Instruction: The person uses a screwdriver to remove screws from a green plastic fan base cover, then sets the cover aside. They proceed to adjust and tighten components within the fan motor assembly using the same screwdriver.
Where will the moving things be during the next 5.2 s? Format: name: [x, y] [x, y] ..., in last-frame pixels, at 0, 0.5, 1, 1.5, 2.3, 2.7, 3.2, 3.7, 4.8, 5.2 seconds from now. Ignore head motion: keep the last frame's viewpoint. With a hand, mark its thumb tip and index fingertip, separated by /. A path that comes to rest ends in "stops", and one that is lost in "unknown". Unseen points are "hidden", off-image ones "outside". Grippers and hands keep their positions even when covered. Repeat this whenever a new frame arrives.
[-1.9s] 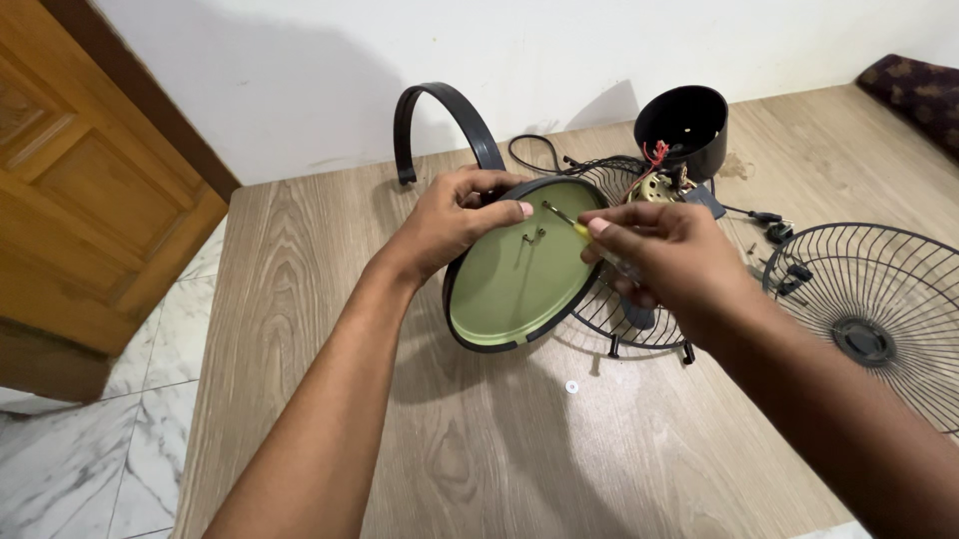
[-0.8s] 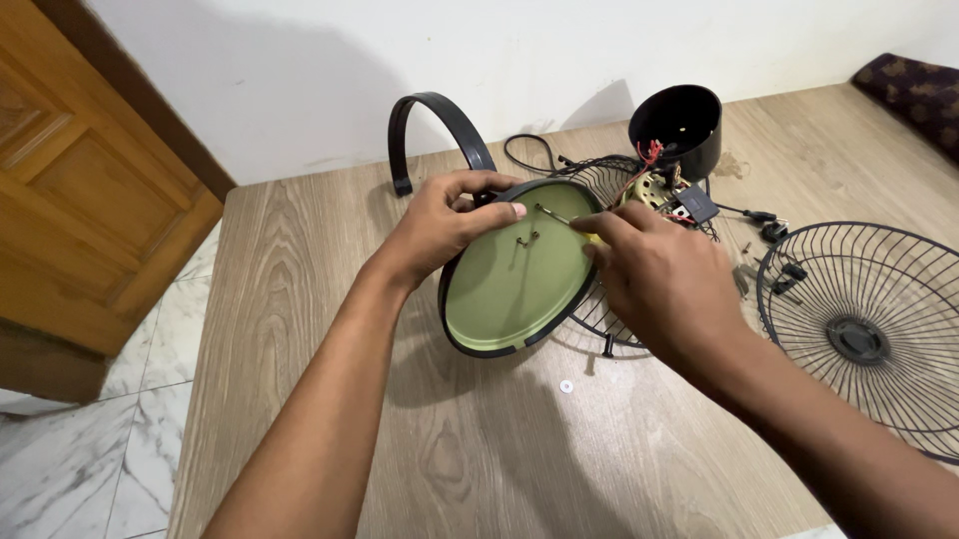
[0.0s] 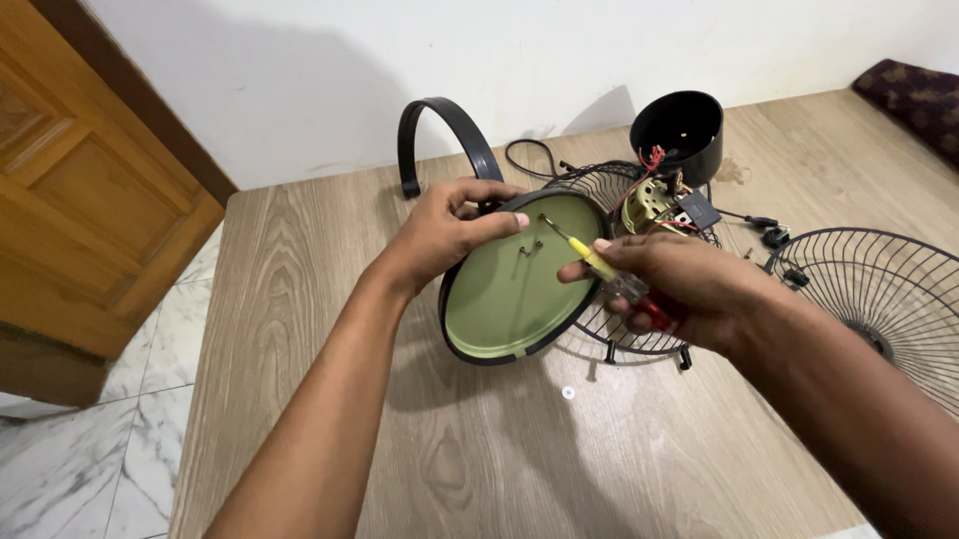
black fan stand with green-bottomed round base: [520, 274] [516, 271] [520, 260] [523, 262] [519, 253] [527, 250] [522, 258] [521, 262] [521, 265] [534, 246]
yellow and red screwdriver: [607, 271] [604, 249] [602, 248] [613, 254] [599, 234] [609, 240] [606, 240] [605, 252] [604, 249] [621, 244]
left hand: [523, 224]/[525, 201] [517, 212]/[524, 194] [524, 210]/[526, 187] [523, 205]/[527, 186] [519, 194]/[525, 175] [519, 191]/[525, 168] [522, 198]/[526, 181] [527, 210]/[526, 187] [519, 208]/[525, 190] [510, 171]/[520, 170]
right hand: [602, 243]/[581, 271] [597, 261]/[586, 229] [600, 241]/[583, 225] [601, 240]/[599, 244] [599, 244]/[582, 221] [617, 230]/[584, 218] [587, 244]/[575, 215] [606, 237]/[585, 224] [607, 242]/[584, 231] [615, 234]/[594, 212]

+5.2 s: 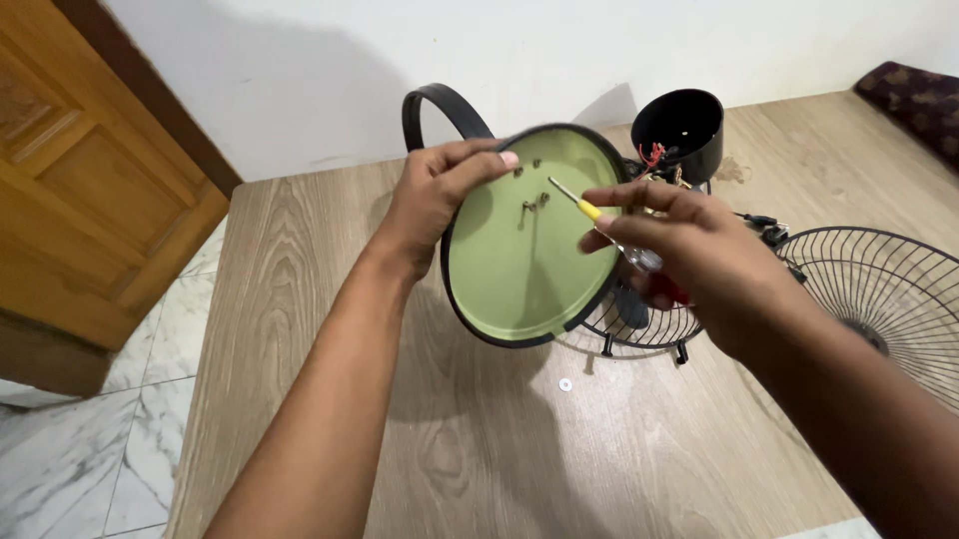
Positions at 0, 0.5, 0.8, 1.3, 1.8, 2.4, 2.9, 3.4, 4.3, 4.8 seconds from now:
yellow and red screwdriver: [614, 235] [614, 238] [613, 240] [586, 236] [606, 246] [600, 240] [579, 234] [597, 245] [580, 240] [605, 250]
right hand: [608, 224]/[588, 204] [600, 247]/[586, 223] [593, 247]/[580, 224] [587, 235]/[579, 227] [608, 236]/[584, 231] [571, 248]/[564, 217] [576, 237]/[557, 214] [598, 225]/[578, 224] [575, 243]/[566, 236] [601, 229]/[575, 227]

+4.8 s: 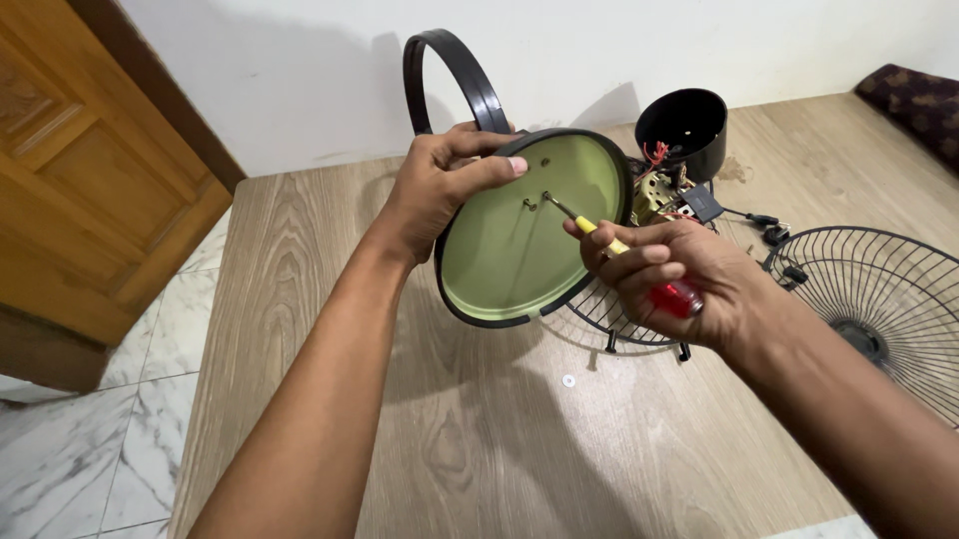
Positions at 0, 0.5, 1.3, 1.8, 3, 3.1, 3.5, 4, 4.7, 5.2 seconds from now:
yellow and red screwdriver: [616, 249] [615, 234] [619, 245] [623, 242] [593, 242] [596, 250] [611, 247] [607, 251] [598, 254] [607, 254]
right hand: [612, 228]/[586, 225] [596, 239]/[588, 209] [620, 227]/[594, 222] [623, 257]/[608, 222] [604, 260]/[583, 233] [605, 253]/[583, 238] [629, 251]/[579, 237] [599, 259]/[586, 234] [604, 236]/[580, 244] [599, 236]/[587, 240]

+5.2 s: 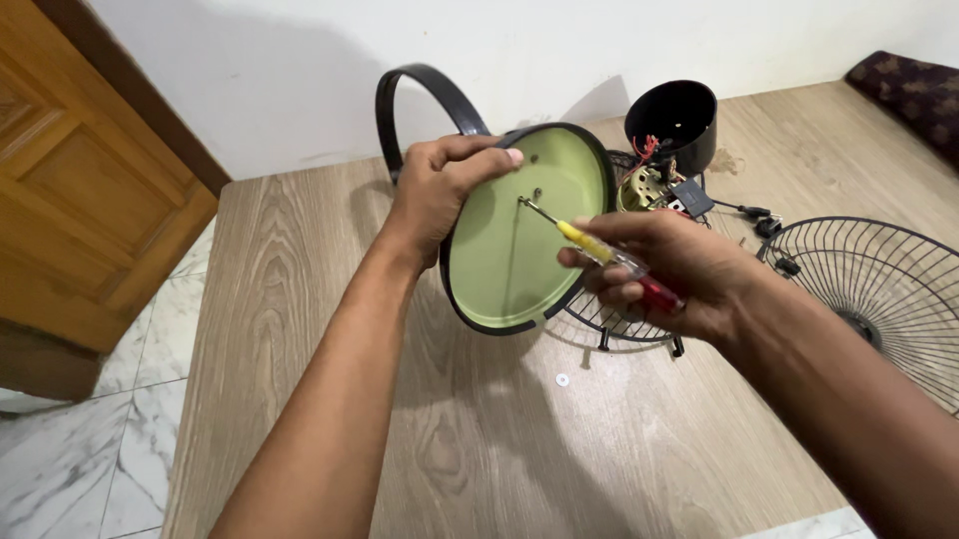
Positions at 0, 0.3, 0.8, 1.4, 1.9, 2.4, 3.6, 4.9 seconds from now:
yellow and red screwdriver: [599, 252] [581, 238] [568, 242] [582, 254] [572, 222] [561, 232] [602, 226] [587, 239]
right hand: [591, 234]/[579, 238] [571, 240]/[559, 228] [572, 245]/[560, 232] [575, 236]/[564, 240] [588, 229]/[556, 209] [571, 237]/[547, 225] [590, 238]/[576, 218] [583, 225]/[566, 221]

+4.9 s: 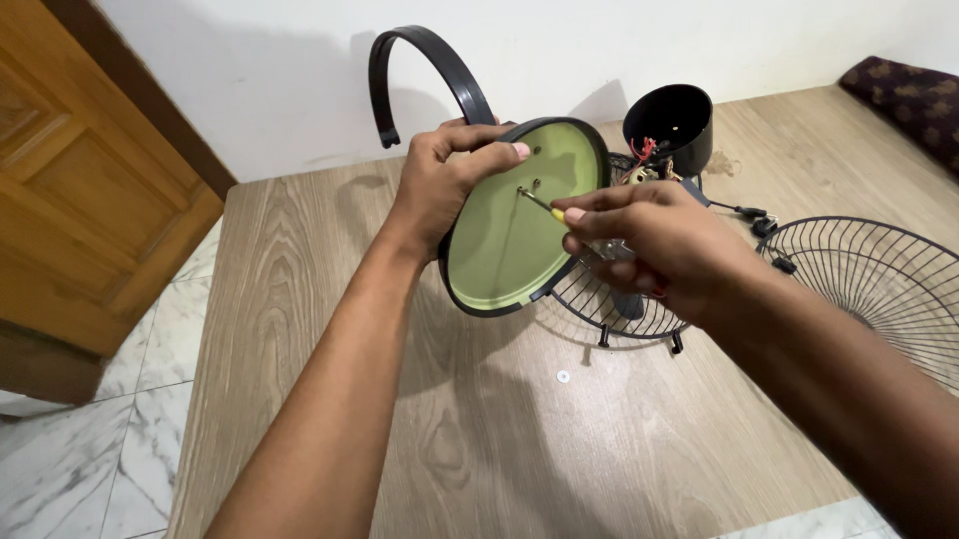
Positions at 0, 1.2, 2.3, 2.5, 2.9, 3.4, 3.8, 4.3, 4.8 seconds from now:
black fan stand with green-bottomed round base: [521, 217] [507, 200] [440, 275] [451, 286] [462, 306] [459, 282] [465, 275] stops
yellow and red screwdriver: [586, 235] [633, 219] [540, 89] [535, 104] [512, 121] [499, 136] [505, 201] [499, 218] [505, 222]
left hand: [517, 151]/[521, 146] [529, 179]/[523, 134] [547, 263]/[481, 186] [518, 251]/[446, 199] [457, 262]/[452, 214] [456, 244]/[439, 208] [463, 239]/[443, 208] [462, 242]/[441, 216] [465, 245]/[441, 218]
right hand: [582, 221]/[565, 218] [646, 211]/[623, 202] [507, 97]/[514, 107] [505, 112]/[517, 122] [473, 135]/[484, 134] [471, 145]/[474, 141] [485, 214]/[482, 212] [481, 232]/[476, 232] [478, 219]/[475, 221]

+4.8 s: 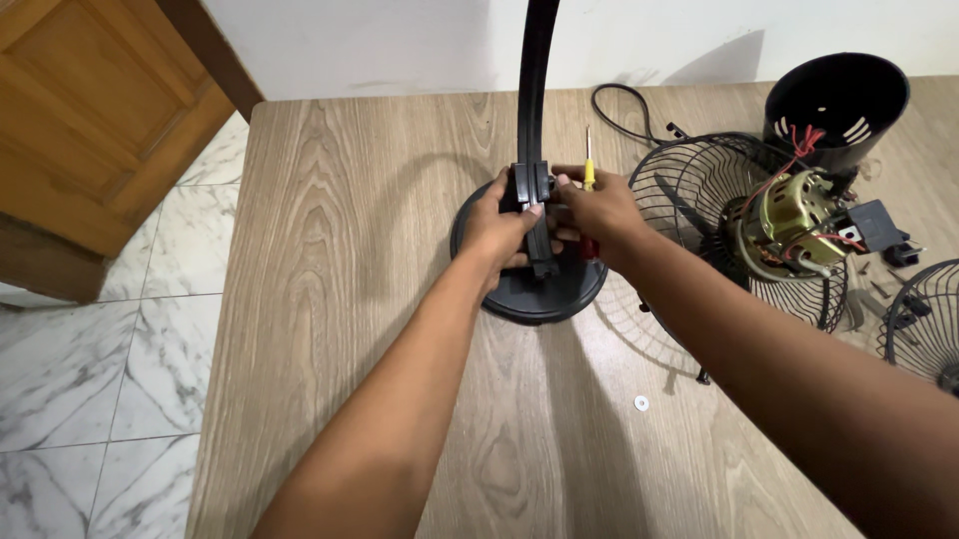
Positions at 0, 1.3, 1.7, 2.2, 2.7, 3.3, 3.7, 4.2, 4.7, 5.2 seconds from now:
yellow and red screwdriver: [589, 187] [661, 268] [716, 400] [883, 405] outside outside outside [895, 225] [912, 226] outside
round black wire front fan grille: [932, 329] [932, 329] [932, 329] [932, 329] [932, 329] outside outside outside stops
small bent metal bracket: [865, 307] [865, 307] [865, 307] [865, 307] [865, 307] [865, 307] [865, 307] [893, 281] [898, 272] outside
left hand: [536, 211]/[507, 169] [541, 229]/[546, 237] [636, 322]/[640, 330] [760, 362]/[769, 371] [925, 359]/[899, 321] [916, 342]/[899, 301] [932, 326]/[908, 312] [884, 307]/[882, 312] [902, 304]/[903, 306] outside
right hand: [557, 181]/[549, 179] [612, 251]/[603, 271] [656, 385]/[656, 406] [813, 378]/[797, 386] [957, 324]/outside outside [955, 258]/[955, 242] [892, 271]/[886, 258] [900, 272]/[890, 254] outside

